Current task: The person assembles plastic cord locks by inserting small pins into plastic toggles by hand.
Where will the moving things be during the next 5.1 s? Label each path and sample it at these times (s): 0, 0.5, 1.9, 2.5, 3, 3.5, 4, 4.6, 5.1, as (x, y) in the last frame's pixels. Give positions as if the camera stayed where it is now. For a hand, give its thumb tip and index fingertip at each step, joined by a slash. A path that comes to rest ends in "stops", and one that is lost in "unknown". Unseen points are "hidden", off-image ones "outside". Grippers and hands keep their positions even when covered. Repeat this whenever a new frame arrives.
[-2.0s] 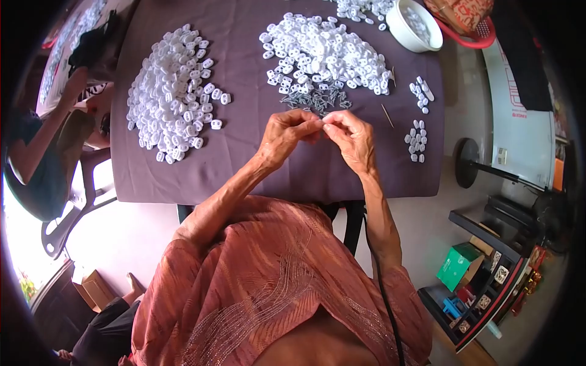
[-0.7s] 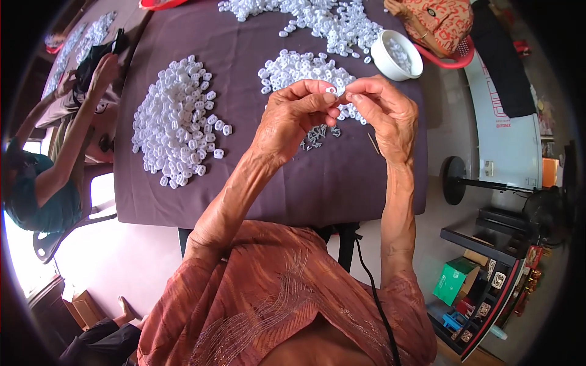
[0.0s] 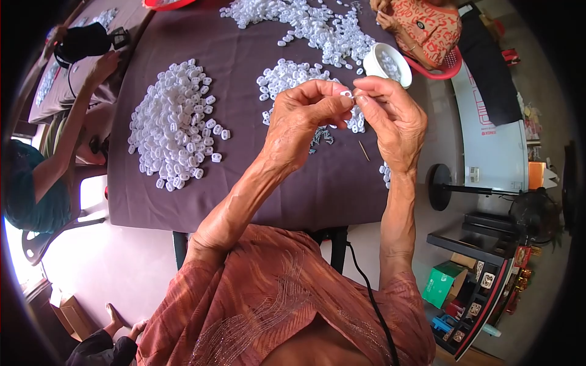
small white plastic toggle insert: (346, 94) (344, 95) (321, 87) (317, 91) (338, 102) (339, 90) (344, 91) stops
white plastic cord lock shell: hidden hidden hidden (334, 125) (350, 104) (361, 92) stops
left hand: (348, 97)/(346, 98) (347, 99)/(344, 100) (320, 90)/(324, 90) (318, 91)/(320, 93) (343, 105)/(342, 105) (344, 92)/(344, 92) (345, 93)/(347, 93) (352, 98)/(350, 98) (351, 100)/(349, 99)
right hand: (361, 98)/(360, 82) (358, 97)/(354, 82) (339, 124)/(337, 123) (335, 128)/(339, 127) (358, 106)/(352, 97) (369, 92)/(365, 82) (368, 95)/(367, 79) stops

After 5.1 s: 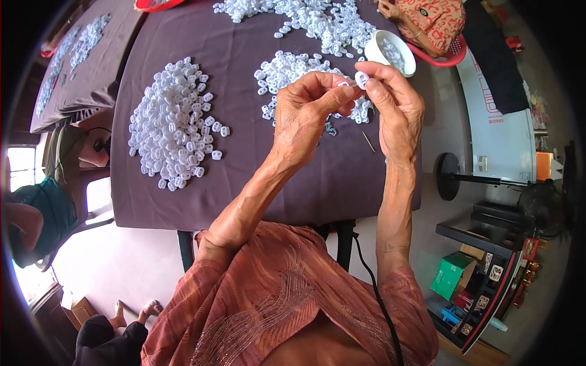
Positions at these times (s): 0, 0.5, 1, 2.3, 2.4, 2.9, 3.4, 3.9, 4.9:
white plastic cord lock shell: (362, 80) (360, 79) (351, 82) (344, 91) (344, 91) (334, 98) (330, 101) (326, 105) (327, 122)
left hand: (350, 90)/(348, 89) (349, 88)/(349, 90) (349, 89)/(347, 87) (332, 80)/(339, 93) (333, 81)/(339, 94) (327, 88)/(331, 99) (321, 93)/(325, 99) (317, 97)/(323, 102) (318, 115)/(321, 118)
right hand: (369, 82)/(361, 67) (365, 82)/(359, 69) (358, 85)/(354, 73) (340, 99)/(344, 78) (339, 99)/(344, 79) (334, 105)/(336, 86) (326, 109)/(330, 89) (327, 112)/(333, 105) (325, 125)/(332, 121)

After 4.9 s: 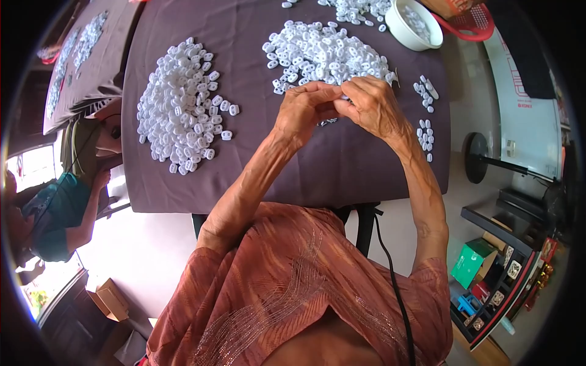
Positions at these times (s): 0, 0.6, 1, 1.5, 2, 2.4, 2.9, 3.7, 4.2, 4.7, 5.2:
left hand: (334, 88)/(338, 92) (322, 87)/(327, 92) (218, 89)/(215, 82) (308, 95)/(296, 74) (304, 99)/(301, 89) (318, 104)/(318, 95) (328, 94)/(327, 89) (318, 89)/(319, 91) (338, 94)/(337, 91) (339, 89)/(338, 81) (341, 83)/(344, 75)
right hand: (343, 100)/(350, 95) (334, 106)/(341, 93) (352, 125)/(355, 120) (350, 123)/(352, 115) (348, 123)/(351, 115) (347, 123)/(351, 115) (330, 123)/(338, 113) (348, 87)/(343, 92) (349, 79)/(344, 82) (345, 76)/(346, 77) (357, 66)/(352, 70)

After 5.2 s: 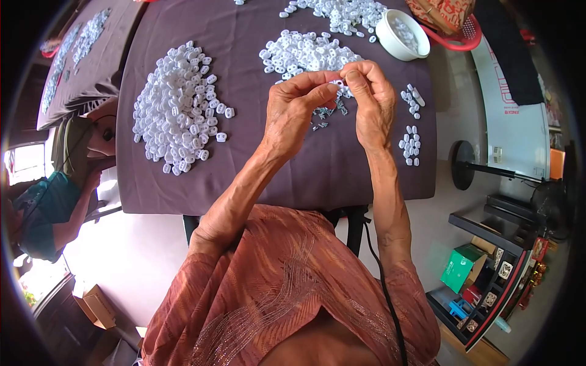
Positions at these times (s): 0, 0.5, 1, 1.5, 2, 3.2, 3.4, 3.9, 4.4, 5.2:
small white plastic toggle insert: (336, 83) (332, 81) (339, 83) (339, 85) (339, 85) (334, 80) (330, 82) (329, 75) (304, 61) (338, 62)
left hand: (334, 87)/(336, 80) (332, 82)/(334, 79) (339, 89)/(340, 85) (339, 91)/(340, 87) (340, 90)/(339, 88) (336, 85)/(334, 82) (332, 85)/(331, 83) (327, 78)/(328, 77) (308, 63)/(309, 61) (344, 63)/(343, 62)
right hand: (349, 71)/(344, 75) (356, 75)/(348, 77) (357, 72)/(351, 74) (354, 75)/(349, 76) (351, 75)/(349, 77) (344, 75)/(342, 76) (339, 76)/(338, 75) (338, 85)/(337, 82) (376, 101)/(376, 99) (385, 87)/(382, 74)

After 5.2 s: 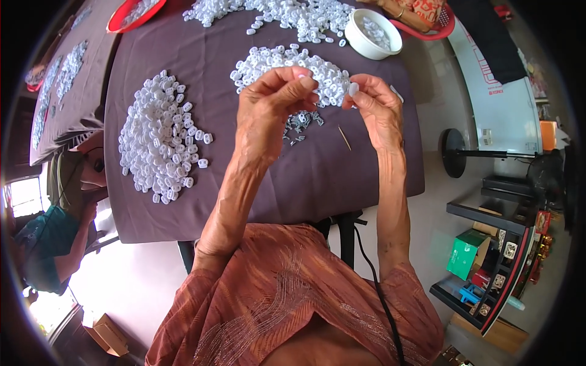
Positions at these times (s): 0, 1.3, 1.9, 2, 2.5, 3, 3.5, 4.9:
white plastic cord lock shell: (353, 89) (323, 75) (319, 77) (322, 79) (324, 85) (329, 69) (323, 69) (322, 72)
left hand: (308, 78)/(308, 76) (304, 79)/(307, 78) (306, 79)/(307, 79) (308, 80)/(310, 79) (308, 80)/(308, 79) (309, 82)/(309, 80) (315, 84)/(314, 83) (317, 87)/(316, 86)
right hand: (358, 93)/(353, 80) (332, 77)/(329, 67) (326, 81)/(323, 68) (326, 82)/(323, 71) (326, 85)/(325, 78) (334, 72)/(329, 60) (330, 71)/(324, 61) (330, 76)/(328, 64)

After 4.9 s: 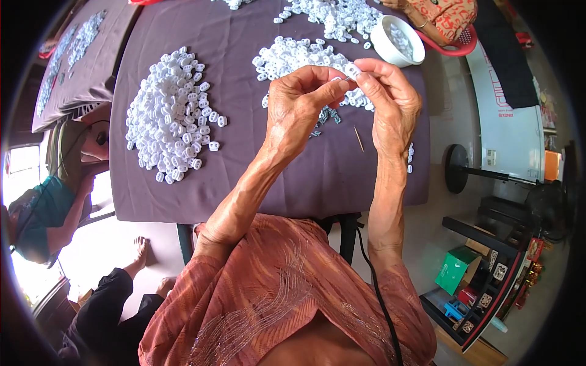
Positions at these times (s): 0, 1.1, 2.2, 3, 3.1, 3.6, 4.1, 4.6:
white plastic cord lock shell: (353, 70) (347, 77) (346, 80) (343, 85) (344, 88) (345, 90) stops
left hand: (346, 85)/(344, 83) (344, 82)/(344, 80) (341, 84)/(342, 85) (331, 74)/(336, 84) (335, 77)/(337, 87) (337, 79)/(338, 89) stops
right hand: (360, 76)/(359, 64) (354, 83)/(353, 73) (352, 84)/(352, 75) (342, 96)/(349, 77) (341, 97)/(348, 78) (341, 97)/(348, 79) stops

